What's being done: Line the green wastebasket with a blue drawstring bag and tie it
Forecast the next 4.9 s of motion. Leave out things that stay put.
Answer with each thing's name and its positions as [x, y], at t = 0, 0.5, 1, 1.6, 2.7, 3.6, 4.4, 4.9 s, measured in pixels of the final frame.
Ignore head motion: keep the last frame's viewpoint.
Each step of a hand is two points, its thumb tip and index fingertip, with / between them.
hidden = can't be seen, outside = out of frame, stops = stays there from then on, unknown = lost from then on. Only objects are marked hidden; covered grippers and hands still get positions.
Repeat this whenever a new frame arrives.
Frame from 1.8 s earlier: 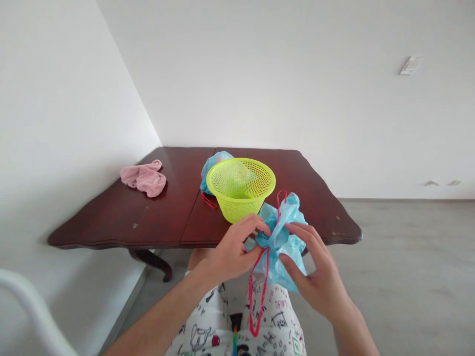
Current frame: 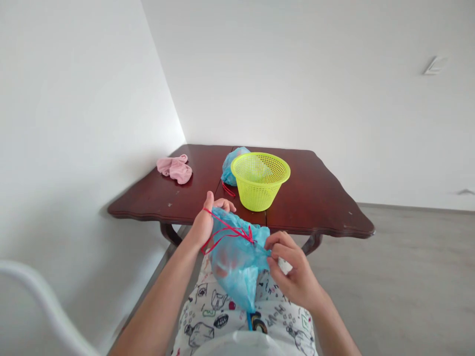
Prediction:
blue drawstring bag: [237, 257] [254, 276] [276, 300] [272, 298] [272, 296] [271, 289] [277, 296] [282, 281]
left hand: [213, 188]/[222, 217] [236, 222]/[237, 226] unknown
right hand: [268, 258]/[274, 269] [290, 257]/[295, 271] [280, 254]/[290, 273] [267, 244]/[267, 240] unknown

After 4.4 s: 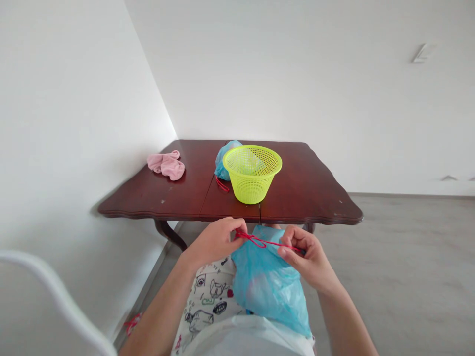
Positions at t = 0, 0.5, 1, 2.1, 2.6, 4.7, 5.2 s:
blue drawstring bag: [269, 281] [273, 267] [274, 262] [263, 289] [258, 276] [214, 288] [238, 258]
white and orange plastic bag: hidden hidden hidden hidden hidden [211, 281] [230, 247]
left hand: [248, 238]/[244, 239] [223, 226]/[228, 219] [244, 259]/[245, 259] [252, 221]/[253, 235] [234, 233]/[232, 231] [194, 273]/[194, 271] unknown
right hand: [277, 244]/[292, 252] [346, 217]/[347, 233] [329, 237]/[340, 245] [263, 244]/[268, 245] [293, 239]/[287, 232] [212, 286]/[212, 277] [239, 251]/[235, 243]

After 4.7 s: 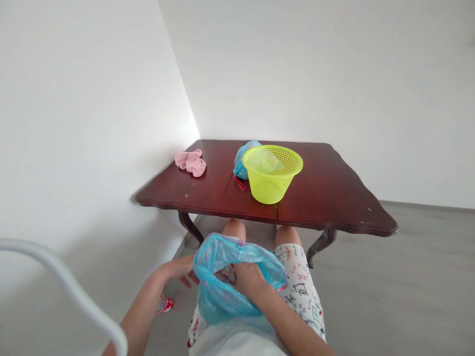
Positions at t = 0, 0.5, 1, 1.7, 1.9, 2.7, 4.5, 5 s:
blue drawstring bag: [230, 281] [255, 255] [286, 211] [285, 214] [296, 196] [302, 198] [325, 195] [330, 188]
white and orange plastic bag: [227, 274] [248, 243] [292, 186] [262, 197] [238, 180] [236, 189] [226, 150] [241, 135]
right hand: [228, 279]/[228, 270] [255, 248]/[253, 241] [298, 198]/[294, 177] [275, 219]/[291, 182] [308, 213]/[351, 202] [337, 194]/[354, 190] [329, 189]/[326, 183] [327, 181]/[329, 173]

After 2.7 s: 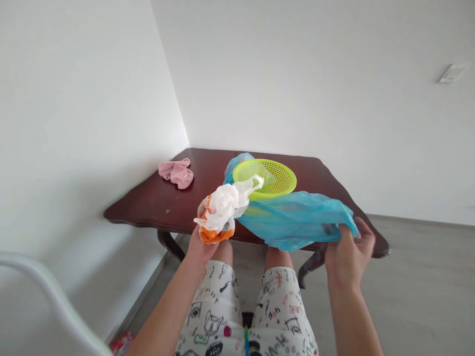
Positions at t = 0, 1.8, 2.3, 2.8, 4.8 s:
blue drawstring bag: [295, 220] [317, 213] [322, 201] stops
blue drawstring bag: [235, 165] [235, 165] [237, 164] [243, 154] [257, 148]
white and orange plastic bag: [223, 210] [215, 164] [231, 153] stops
left hand: [208, 215]/[210, 206] [219, 173]/[208, 160] [233, 185]/[231, 186] [243, 156]/[244, 155] [255, 153]/[253, 154]
right hand: [333, 219]/[349, 213] [321, 207]/[318, 200] [319, 199]/[321, 190] [308, 156]/[305, 158] [256, 153]/[260, 155]

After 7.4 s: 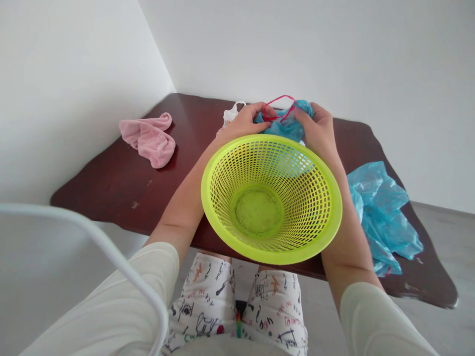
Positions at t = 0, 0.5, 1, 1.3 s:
left hand: [269, 119]/[267, 113] [259, 131]/[261, 123] [274, 124]/[268, 127] [255, 91]/[263, 108]
right hand: [295, 107]/[300, 115] [333, 97]/[324, 112] [281, 119]/[278, 118] [286, 132]/[282, 127]

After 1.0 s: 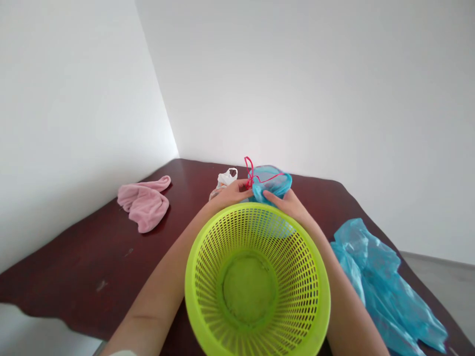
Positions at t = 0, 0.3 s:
left hand: [260, 194]/[256, 194] [243, 171]/[251, 180]

